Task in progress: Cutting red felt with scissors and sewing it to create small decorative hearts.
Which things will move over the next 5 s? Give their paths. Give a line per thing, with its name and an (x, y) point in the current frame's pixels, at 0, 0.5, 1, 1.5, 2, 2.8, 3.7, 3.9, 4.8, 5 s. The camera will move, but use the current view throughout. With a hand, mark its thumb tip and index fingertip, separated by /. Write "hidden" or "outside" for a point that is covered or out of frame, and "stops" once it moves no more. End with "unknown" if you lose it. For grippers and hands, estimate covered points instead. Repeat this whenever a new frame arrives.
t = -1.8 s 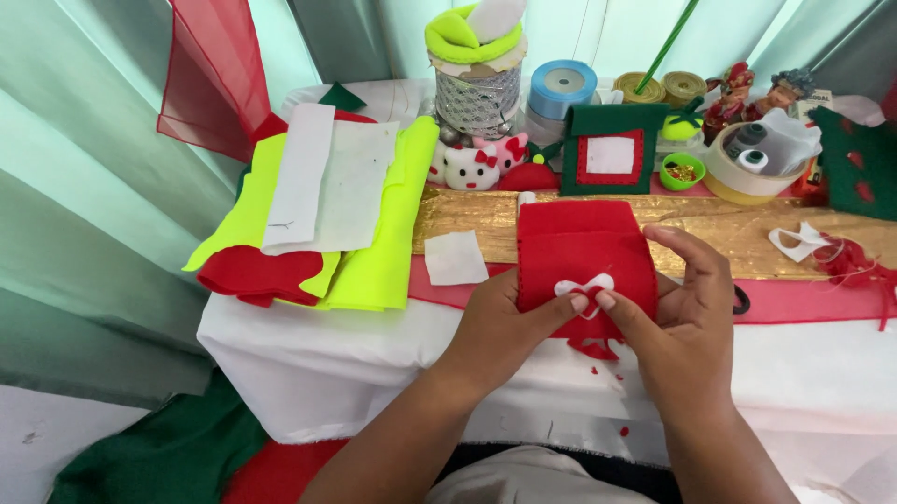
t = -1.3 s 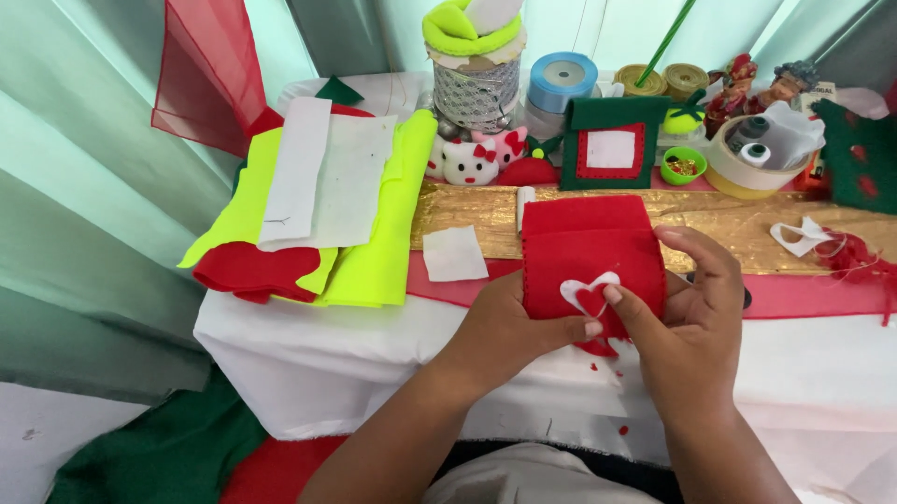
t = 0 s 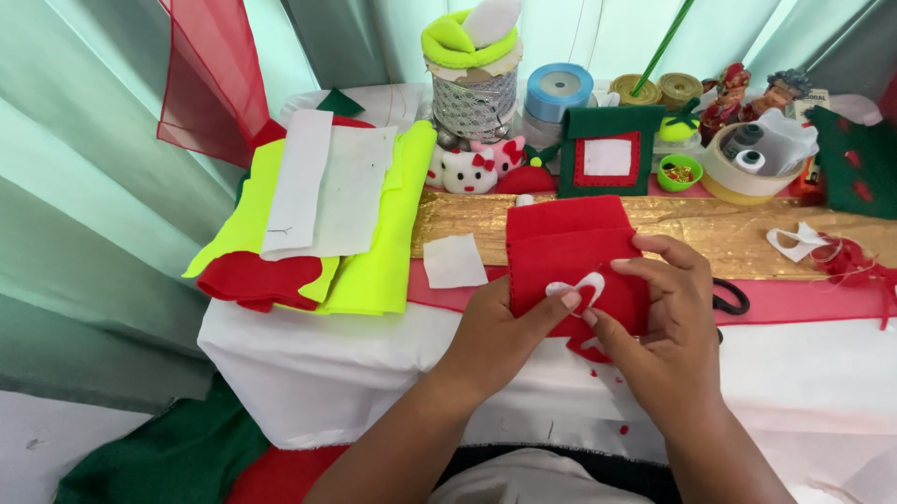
red felt pouch with white heart: (575, 263) (577, 263) (578, 268) (555, 253) (473, 234) (485, 228) (534, 247) (518, 249) (532, 258) (528, 256)
sewing needle with pale thread: hidden hidden hidden hidden (593, 295) hidden (634, 321) (636, 320) hidden hidden
left hand: (575, 289)/(571, 270) (567, 287)/(576, 276) (586, 301)/(581, 285) (558, 284)/(551, 254) (487, 262)/(449, 236) (502, 262)/(478, 239) (547, 270)/(509, 233) (533, 263)/(464, 220) (539, 274)/(475, 210) (535, 272)/(467, 209)
right hand: (594, 309)/(619, 266) (604, 307)/(632, 268) (603, 303)/(630, 260) (657, 303)/(716, 267) outside (601, 306)/(584, 301) (664, 317)/(651, 312) (667, 317)/(654, 311) (702, 358)/(681, 353) (702, 394)/(693, 372)

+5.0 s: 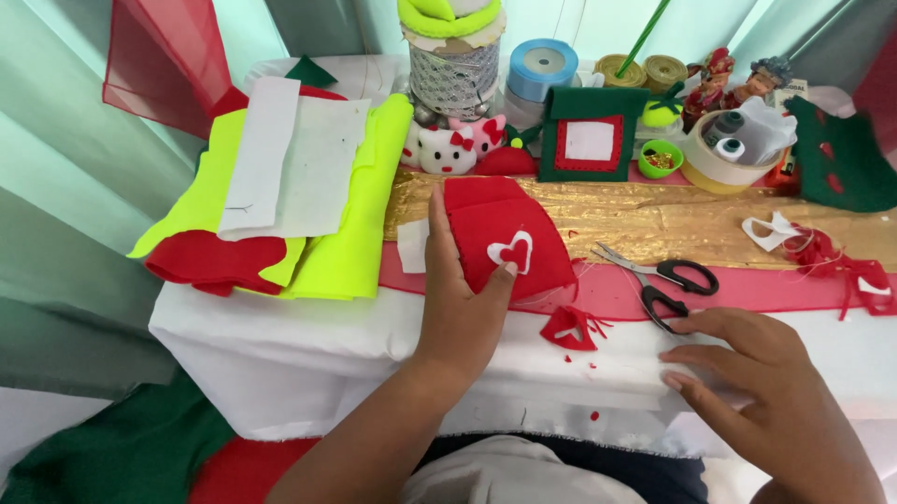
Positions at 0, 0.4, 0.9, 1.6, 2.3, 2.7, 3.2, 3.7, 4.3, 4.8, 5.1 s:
black-handled scissors: (656, 281) (656, 281) (656, 281) (665, 302) (687, 298) (688, 299) (699, 298) stops
sewing needle with pale thread: hidden hidden (673, 327) (509, 218) (501, 224) (509, 231) (562, 263) (550, 265) (557, 283) (571, 297) (568, 291)
left hand: (514, 256)/(445, 189) (510, 259)/(465, 196) (562, 309)/(578, 290) (510, 237)/(530, 242) (500, 236)/(520, 239) (509, 247)/(525, 252) (556, 276)/(576, 275) (554, 283)/(572, 284) (567, 301)/(578, 308) (573, 310)/(587, 316) (569, 306)/(582, 308)
right hand: (676, 381)/(668, 359) (703, 395)/(681, 387) (699, 378)/(727, 362) (702, 319)/(676, 284) (691, 324)/(697, 280) (688, 321)/(694, 282) (598, 322)/(594, 296) (573, 309)/(568, 299) (580, 319)/(581, 315) (583, 317)/(585, 323) (581, 319)/(578, 318)

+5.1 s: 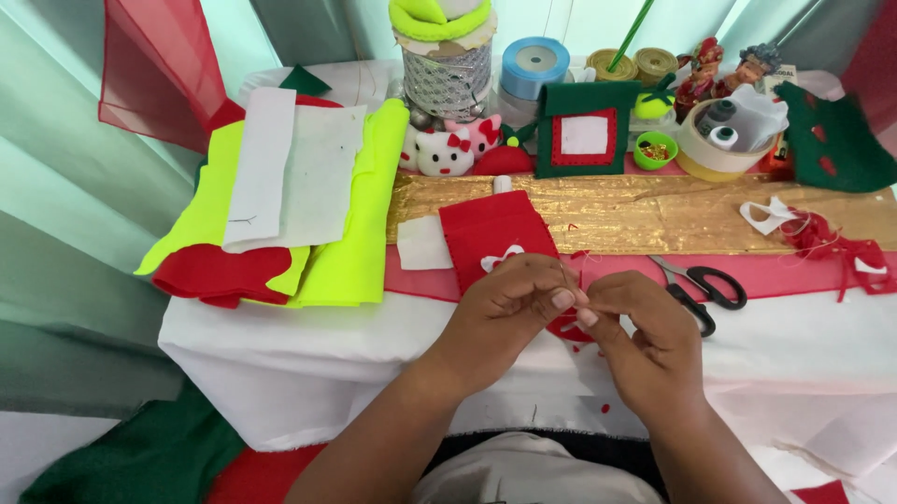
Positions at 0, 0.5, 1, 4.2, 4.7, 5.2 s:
sewing needle with pale thread: (569, 284) (559, 272) (544, 261) stops
left hand: (571, 299)/(583, 300) (567, 288)/(579, 295) (555, 276)/(563, 283) (548, 280)/(541, 297) stops
right hand: (583, 311)/(580, 310) (575, 314)/(574, 316) (587, 319)/(592, 329) unknown

